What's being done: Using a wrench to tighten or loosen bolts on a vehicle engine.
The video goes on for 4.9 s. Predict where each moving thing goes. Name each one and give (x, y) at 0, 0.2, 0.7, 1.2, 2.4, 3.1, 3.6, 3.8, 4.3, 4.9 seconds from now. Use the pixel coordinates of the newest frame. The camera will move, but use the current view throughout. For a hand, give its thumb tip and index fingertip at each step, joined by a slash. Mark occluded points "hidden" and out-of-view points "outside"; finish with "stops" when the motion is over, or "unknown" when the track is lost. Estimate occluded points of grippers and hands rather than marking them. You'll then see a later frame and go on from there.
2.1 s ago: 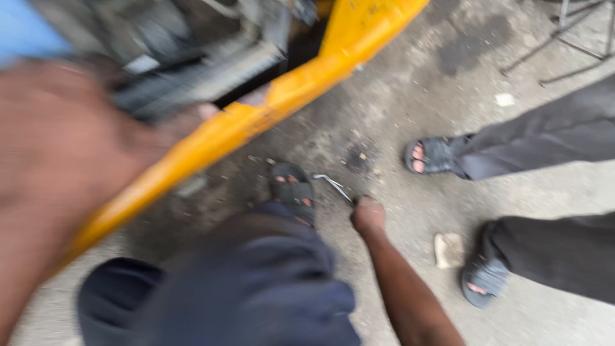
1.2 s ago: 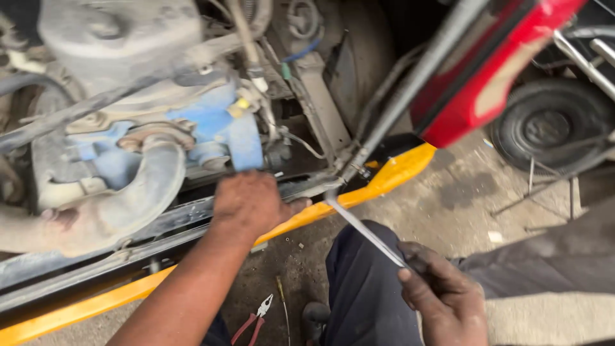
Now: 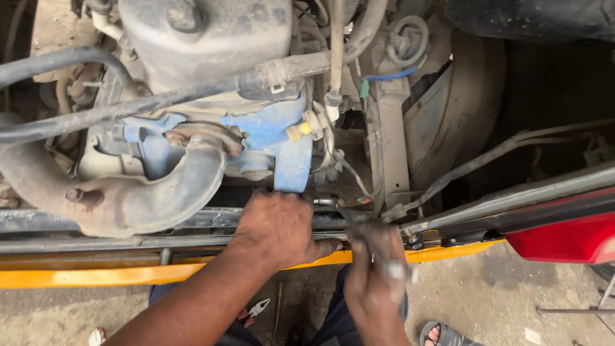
silver offset ring wrench: (367, 238) (349, 144) (368, 228) (351, 151) (347, 150) (372, 191) (369, 241) (370, 201) (348, 149) (367, 198)
left hand: (334, 251)/(294, 222) (336, 249)/(295, 221) (329, 248)/(294, 216) (332, 248)/(297, 215) (338, 249)/(301, 215) (340, 251)/(301, 208) (339, 254)/(301, 200) (338, 252)/(308, 185) (337, 251)/(310, 193) (334, 251)/(308, 202)
right hand: (358, 238)/(355, 230) (347, 143)/(354, 132) (365, 227)/(367, 222) (360, 131)/(368, 142) (338, 145)/(348, 144) (370, 184)/(370, 179) (367, 243)/(363, 235) (363, 190)/(367, 189) (345, 133)/(358, 125) (371, 185)/(373, 181)

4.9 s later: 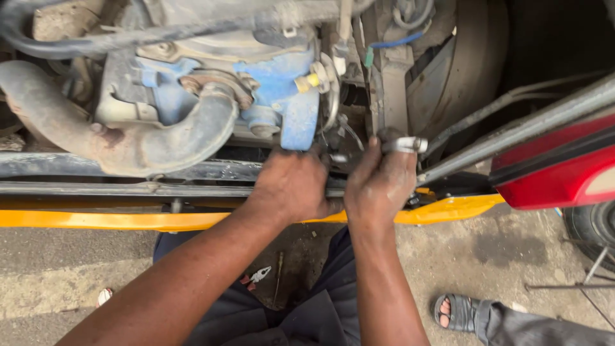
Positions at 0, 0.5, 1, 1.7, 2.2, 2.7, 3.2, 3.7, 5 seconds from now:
silver offset ring wrench: (377, 151) (364, 167) (374, 158) (333, 140) (340, 152) (338, 155) (334, 153) (339, 141) (372, 181)
left hand: (340, 206)/(317, 160) (341, 205)/(310, 177) (338, 205)/(308, 178) (338, 208)/(308, 169) (276, 212)/(278, 160) (268, 223)/(255, 179) (320, 203)/(304, 160) (343, 211)/(309, 178) (342, 205)/(304, 178)
right hand: (382, 139)/(383, 134) (366, 156)/(365, 157) (377, 151)/(386, 137) (322, 158)/(325, 148) (324, 162)/(337, 155) (323, 168)/(333, 163) (323, 165)/(327, 156) (331, 149)/(340, 144) (369, 181)/(365, 172)

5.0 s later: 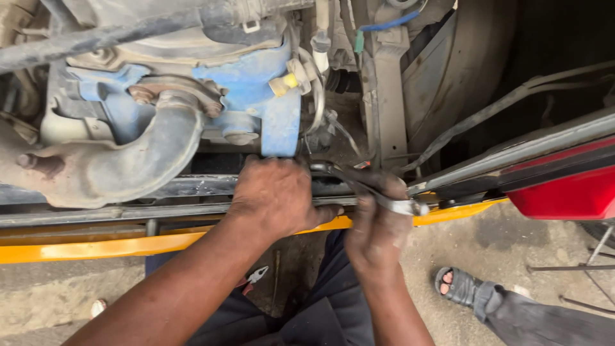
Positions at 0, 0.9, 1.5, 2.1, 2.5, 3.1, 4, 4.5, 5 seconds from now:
silver offset ring wrench: (369, 189) (360, 126) (380, 191) (377, 148) (362, 113) (325, 132) (335, 140) (326, 176) (322, 161)
left hand: (337, 216)/(293, 185) (329, 220)/(306, 164) (338, 219)/(300, 167) (332, 217)/(303, 162) (328, 216)/(302, 167) (325, 226)/(288, 191) (317, 218)/(298, 180) (232, 227)/(258, 214) (234, 238)/(269, 217)
right hand: (366, 189)/(361, 178) (358, 104)/(369, 101) (390, 191)/(387, 179) (375, 139)/(367, 144) (361, 91)/(360, 104) (320, 148)/(314, 143) (329, 158)/(320, 147) (323, 175)/(315, 166) (317, 174)/(314, 167)

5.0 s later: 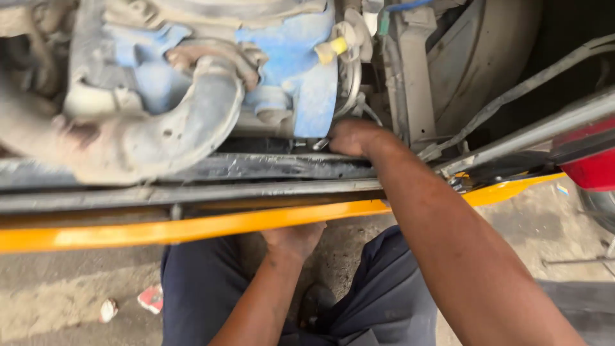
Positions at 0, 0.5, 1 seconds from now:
right hand: (334, 150)/(330, 145) (329, 151)/(329, 145) (322, 146)/(320, 139)

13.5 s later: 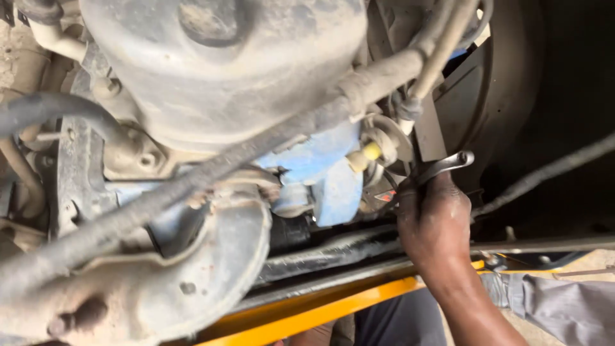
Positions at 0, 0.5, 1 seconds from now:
silver offset ring wrench: (415, 183) (399, 267) outside
left hand: (308, 331)/(327, 322) outside/(343, 331) outside

